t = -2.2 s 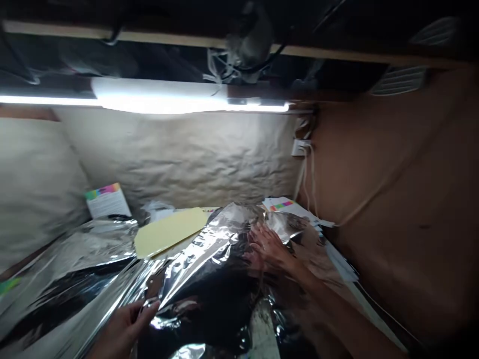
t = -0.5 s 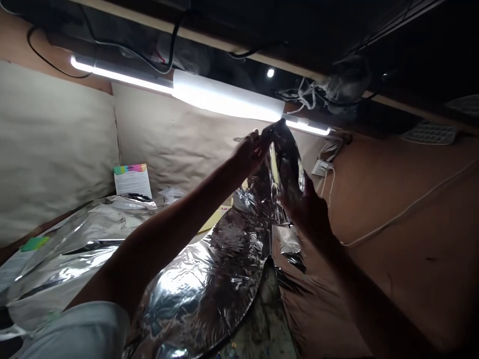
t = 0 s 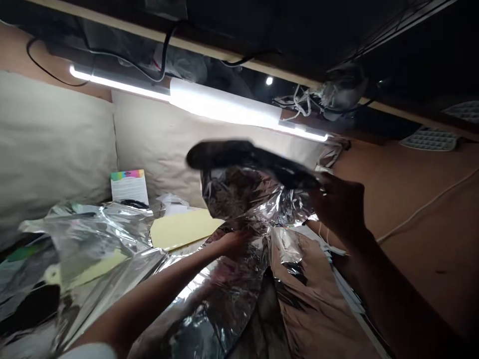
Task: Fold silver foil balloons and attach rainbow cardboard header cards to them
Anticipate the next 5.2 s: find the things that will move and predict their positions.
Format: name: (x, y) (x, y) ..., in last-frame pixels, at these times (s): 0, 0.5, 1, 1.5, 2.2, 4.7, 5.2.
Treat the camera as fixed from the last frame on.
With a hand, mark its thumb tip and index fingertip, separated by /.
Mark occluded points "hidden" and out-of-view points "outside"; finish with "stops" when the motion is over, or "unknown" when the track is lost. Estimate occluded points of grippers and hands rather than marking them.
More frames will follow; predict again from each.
silver foil balloon: (251, 189) (235, 270) (224, 290) (219, 257) (224, 259) (217, 251) (223, 275)
left hand: (256, 260)/(259, 246) (214, 231)/(218, 244) (186, 285)/(200, 254) (191, 250)/(180, 274) (194, 273)/(172, 292) (204, 250)/(206, 252) (219, 315)/(227, 317)
right hand: (307, 178)/(300, 176) (254, 339)/(248, 315) unknown

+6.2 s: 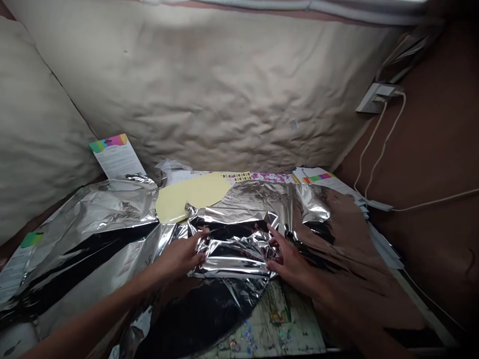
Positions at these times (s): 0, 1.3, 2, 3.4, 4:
silver foil balloon: (236, 247) (240, 244) (247, 245) (239, 240) (234, 287)
right hand: (270, 262)/(269, 225) (274, 230)/(277, 242) (275, 246)/(278, 228) (249, 254)/(257, 230) (264, 351)/(248, 306)

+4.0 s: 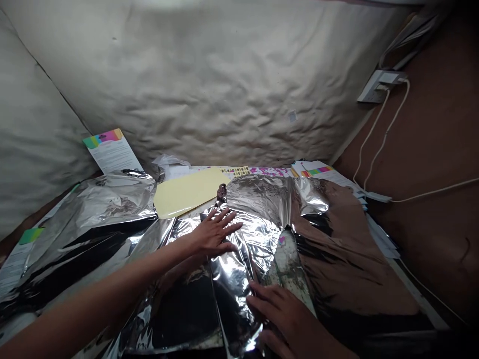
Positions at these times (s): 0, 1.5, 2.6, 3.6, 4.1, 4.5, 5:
silver foil balloon: (234, 279) (235, 262) (238, 281) (239, 253) (242, 256) (236, 252) (240, 258)
left hand: (235, 246)/(244, 224) (212, 284)/(214, 293) (221, 317)/(238, 286) (225, 254)/(221, 266) (242, 267)/(231, 233) (226, 250)/(215, 227) (242, 271)/(233, 240)
right hand: (263, 338)/(247, 297) (245, 268)/(245, 282) outside/(244, 310) (245, 242)/(249, 262) (243, 236)/(250, 254) (243, 243)/(242, 253) (239, 240)/(255, 255)

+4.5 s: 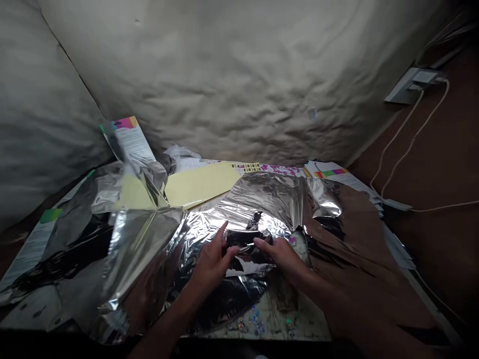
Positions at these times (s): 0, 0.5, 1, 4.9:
silver foil balloon: (247, 247) (250, 253) (245, 251) (280, 237)
white cardboard sleeve with rainbow header: (332, 174) (332, 174) (332, 174) (358, 115)
left hand: (237, 245)/(225, 220) (252, 266)/(244, 235) (252, 267)/(241, 236) (318, 113)/(304, 117)
right hand: (255, 239)/(253, 249) (250, 235)/(265, 251) (251, 263)/(245, 236) (271, 250)/(265, 238)

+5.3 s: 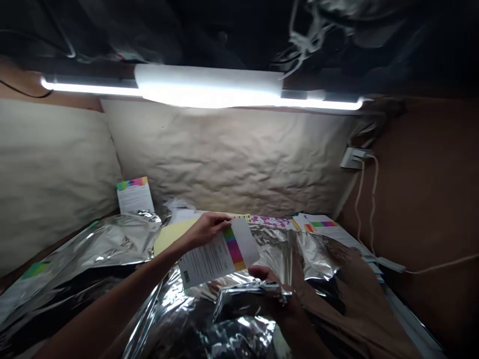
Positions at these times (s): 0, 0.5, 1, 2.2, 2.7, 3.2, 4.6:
silver foil balloon: (247, 299) (226, 285) (245, 264) (275, 250) (273, 262) (271, 269) (269, 266)
white cardboard sleeve with rainbow header: (219, 254) (204, 262) (227, 248) (227, 251) (226, 249) (231, 260) (232, 258)
left hand: (232, 223)/(236, 223) (230, 254)/(242, 250) (228, 250)/(238, 237) (230, 279)/(237, 231) (229, 272)/(239, 231) (235, 285)/(247, 242) (239, 287)/(251, 247)
right hand: (260, 298)/(251, 272) (230, 286)/(227, 282) (253, 261)/(254, 259) (285, 251)/(289, 251) (276, 256)/(280, 256) (270, 260)/(266, 259) (277, 253)/(266, 256)

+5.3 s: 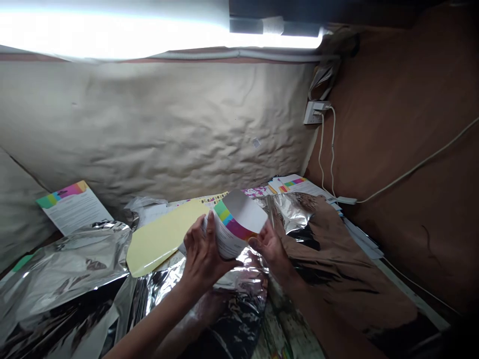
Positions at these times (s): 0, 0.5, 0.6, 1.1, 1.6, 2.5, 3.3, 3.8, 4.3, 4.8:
white cardboard sleeve with rainbow header: (228, 227) (228, 290) (230, 289) (225, 331) (229, 326) (233, 335) (222, 353) (205, 320) (197, 340) (196, 339)
left hand: (238, 256)/(208, 212) (231, 250)/(235, 248) (230, 248)/(232, 246) (221, 275)/(221, 263) (218, 270)/(214, 264) unknown
right hand: (248, 238)/(254, 212) (241, 250)/(239, 248) (240, 255)/(237, 252) (229, 268)/(231, 238) (226, 286)/(223, 284) (226, 287)/(224, 288) (225, 294)/(222, 280) (221, 270)/(222, 258) (222, 287)/(224, 277) (223, 290)/(211, 277)

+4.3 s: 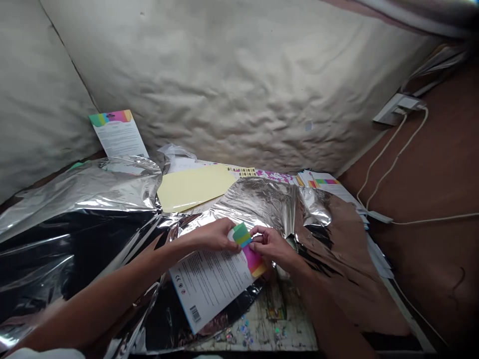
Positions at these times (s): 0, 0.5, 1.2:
white cardboard sleeve with rainbow header: (218, 275) (221, 275) (237, 248)
left hand: (239, 249)/(236, 246) (244, 250)/(242, 248) (247, 217)/(247, 221)
right hand: (246, 246)/(246, 239) (250, 248)/(238, 235) (276, 216)/(262, 216)

